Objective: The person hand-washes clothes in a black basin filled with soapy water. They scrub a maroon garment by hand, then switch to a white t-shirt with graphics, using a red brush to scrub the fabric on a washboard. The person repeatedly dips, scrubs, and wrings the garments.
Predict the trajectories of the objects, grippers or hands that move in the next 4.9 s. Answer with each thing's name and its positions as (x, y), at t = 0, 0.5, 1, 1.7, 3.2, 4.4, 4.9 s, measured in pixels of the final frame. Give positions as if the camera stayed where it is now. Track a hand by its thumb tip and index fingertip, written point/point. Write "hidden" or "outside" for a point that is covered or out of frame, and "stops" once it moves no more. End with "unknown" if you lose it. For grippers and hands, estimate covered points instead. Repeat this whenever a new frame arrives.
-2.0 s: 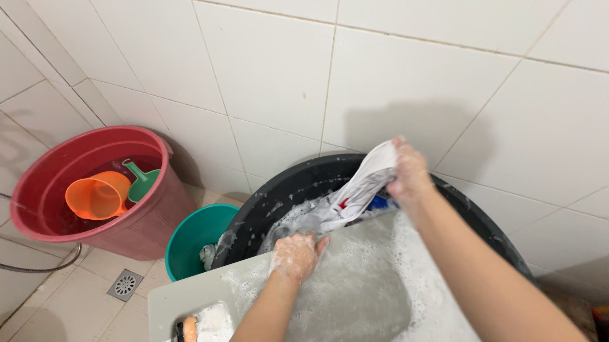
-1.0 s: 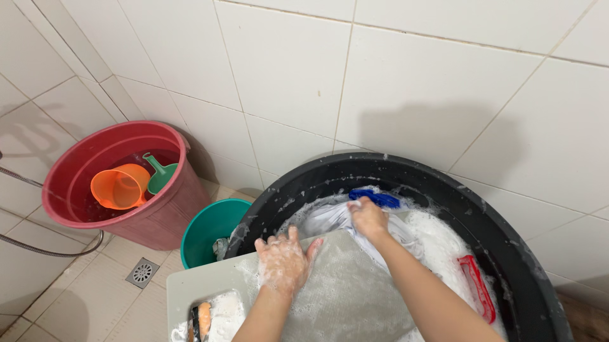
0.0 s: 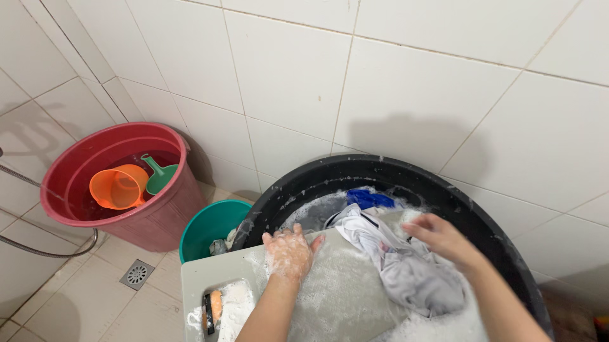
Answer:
white graphic t-shirt: (404, 266) (400, 252) (450, 250) (396, 274) (314, 293) (309, 307) (307, 270)
gray plastic washboard: (309, 290) (298, 288) (304, 288) (308, 294) (293, 292) (302, 296) (306, 300)
left hand: (323, 237)/(295, 226) (324, 236)/(295, 227) (323, 231)/(303, 222) (228, 264)/(223, 248) (200, 269)/(193, 248) stops
right hand: (405, 227)/(409, 227) (369, 211)/(377, 208) (467, 185)/(461, 180) (278, 286)/(276, 272) (228, 307)/(232, 269) (295, 239)/(324, 214) (252, 296)/(229, 254)

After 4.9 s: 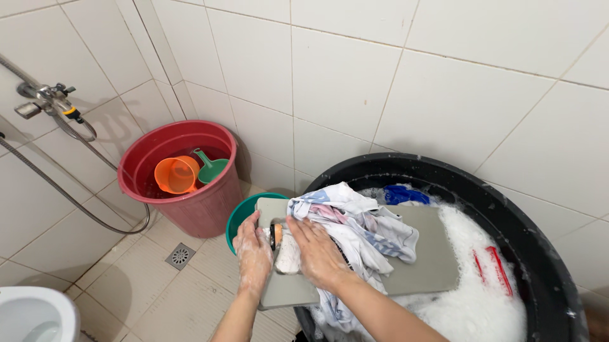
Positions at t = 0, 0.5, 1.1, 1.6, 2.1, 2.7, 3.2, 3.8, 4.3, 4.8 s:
white graphic t-shirt: (352, 233) (358, 256) (347, 231) (351, 232) (397, 242) (410, 215) (387, 222) (393, 220) (368, 207) (378, 206)
left hand: (259, 230)/(257, 211) (259, 229)/(258, 212) (259, 230)/(258, 212) (262, 230)/(258, 211) (348, 223)/(346, 206) (393, 163)/(373, 161) (368, 127)/(355, 148) (394, 210)/(394, 210) (367, 128)/(354, 143) (312, 120)/(283, 112)
right hand: (304, 253)/(289, 216) (334, 230)/(323, 198) (293, 266)/(296, 238) (312, 249)/(317, 247) (452, 229)/(445, 228) (467, 216)/(469, 211) (468, 206)/(468, 199) (437, 195)/(431, 161) (409, 210)/(404, 203) (438, 179)/(445, 154)

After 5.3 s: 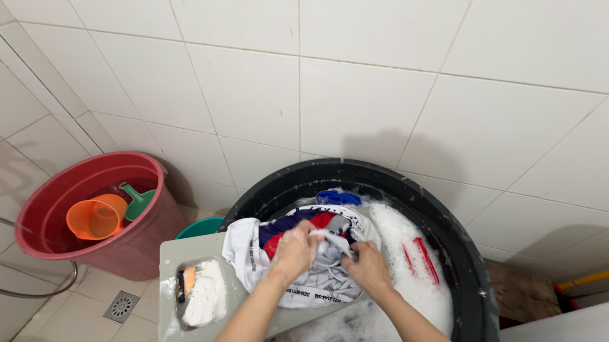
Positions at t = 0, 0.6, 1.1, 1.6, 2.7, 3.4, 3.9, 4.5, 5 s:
white graphic t-shirt: (304, 256) (341, 237) (322, 260) (339, 200) (322, 244) (323, 173) (320, 255) (313, 245) (313, 218)
red scrub brush: (421, 259) (421, 259) (421, 259) hidden (418, 257) (450, 122) (432, 283) (357, 235) (405, 207)
left hand: (318, 234)/(312, 233) (267, 252)/(249, 207) (284, 285)/(292, 264) (304, 177)/(292, 173) (289, 287)/(272, 268) (253, 145)/(245, 153) (283, 264)/(267, 247) (290, 268)/(289, 260) (256, 198)/(266, 183)
right hand: (344, 257)/(353, 244) (432, 140)/(442, 132) (361, 251)/(372, 243) (375, 160)/(371, 156) (405, 266)/(429, 247) (425, 153)/(433, 149) (416, 284)/(429, 277) (367, 252)/(357, 239) (390, 207)/(392, 211)

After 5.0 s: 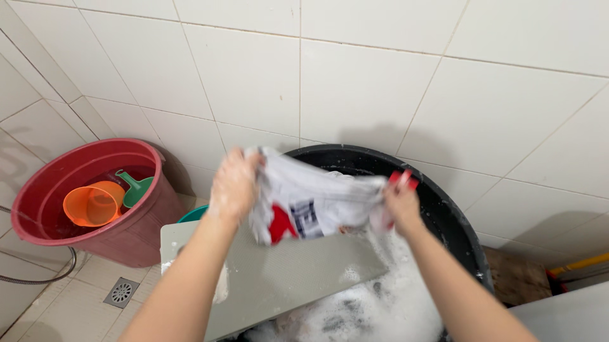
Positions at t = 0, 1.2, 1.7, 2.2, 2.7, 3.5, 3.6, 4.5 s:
white graphic t-shirt: (309, 199) (319, 241) (306, 237) (308, 242) (309, 241) (308, 240) (312, 241) (314, 236)
red scrub brush: (400, 188) (403, 259) (327, 235) (360, 227) (357, 219) (330, 228) (366, 228) (422, 243)
left hand: (252, 179)/(261, 163) (267, 253)/(257, 251) (264, 256)/(253, 265) (253, 251)/(242, 257) (254, 251)/(243, 257) (254, 250)/(243, 258) (253, 252)/(242, 258) (368, 237)/(364, 224)
right hand: (385, 188)/(387, 193) (385, 263)/(391, 253) (314, 248)/(341, 216) (350, 234)/(369, 202) (350, 221)/(370, 194) (322, 241)/(335, 203) (350, 226)/(364, 208) (424, 233)/(429, 234)

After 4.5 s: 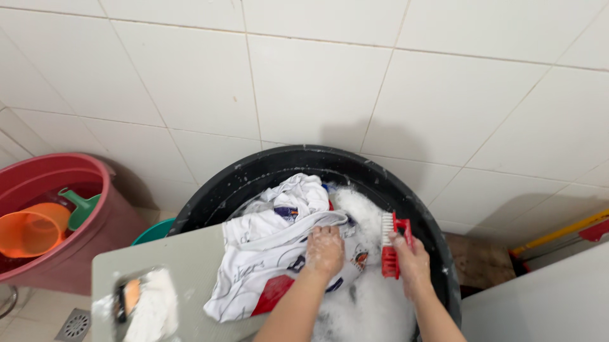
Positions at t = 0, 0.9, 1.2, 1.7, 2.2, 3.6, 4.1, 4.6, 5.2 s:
white graphic t-shirt: (284, 247) (276, 249) (275, 250) (269, 241) (272, 249) (289, 244) (274, 253) (272, 255) (283, 237)
red scrub brush: (393, 244) (381, 254) (395, 286) (271, 254) (301, 242) (337, 223) (349, 223) (321, 236) (263, 280)
left hand: (339, 242)/(335, 229) (221, 259)/(209, 260) (235, 263)/(211, 257) (224, 268)/(217, 260) (228, 262)/(223, 259) (264, 237)/(251, 218) (227, 271)/(218, 280) (229, 274)/(220, 283) (231, 271)/(225, 281)
right hand: (394, 233)/(400, 233) (376, 245)/(388, 246) (380, 269)/(387, 277) (273, 277)/(272, 233) (303, 261)/(303, 226) (335, 222)/(349, 208) (346, 219)/(350, 208) (315, 250)/(325, 211) (273, 301)/(274, 250)

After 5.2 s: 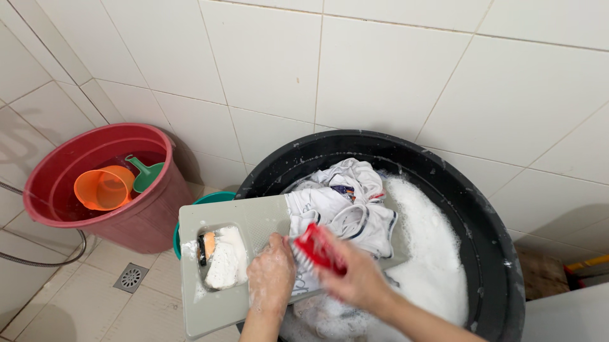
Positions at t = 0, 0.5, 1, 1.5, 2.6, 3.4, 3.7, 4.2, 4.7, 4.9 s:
white graphic t-shirt: (338, 214) (324, 222) (330, 227) (336, 227) (338, 215) (336, 218) (331, 227) (339, 227) (298, 233) (299, 223)
red scrub brush: (319, 251) (345, 224) (380, 233) (407, 285) (335, 243) (425, 227) (433, 227) (426, 222) (339, 194) (357, 159)
left hand: (287, 239)/(280, 248) (287, 241)/(279, 249) (290, 239)/(281, 245) (294, 241)/(284, 248) (288, 244)/(279, 249) (349, 236)/(350, 224) (382, 234)/(368, 221) (299, 194)/(318, 194) (230, 181)/(249, 178) (241, 163)/(252, 176)
right hand: (327, 271)/(331, 224) (344, 239)/(347, 198) (377, 240)/(397, 213) (429, 279)/(416, 277) (334, 262)/(339, 219) (433, 218)/(433, 209) (443, 220)/(436, 218) (437, 212)/(418, 211) (342, 176)/(333, 186) (356, 149)/(355, 156)

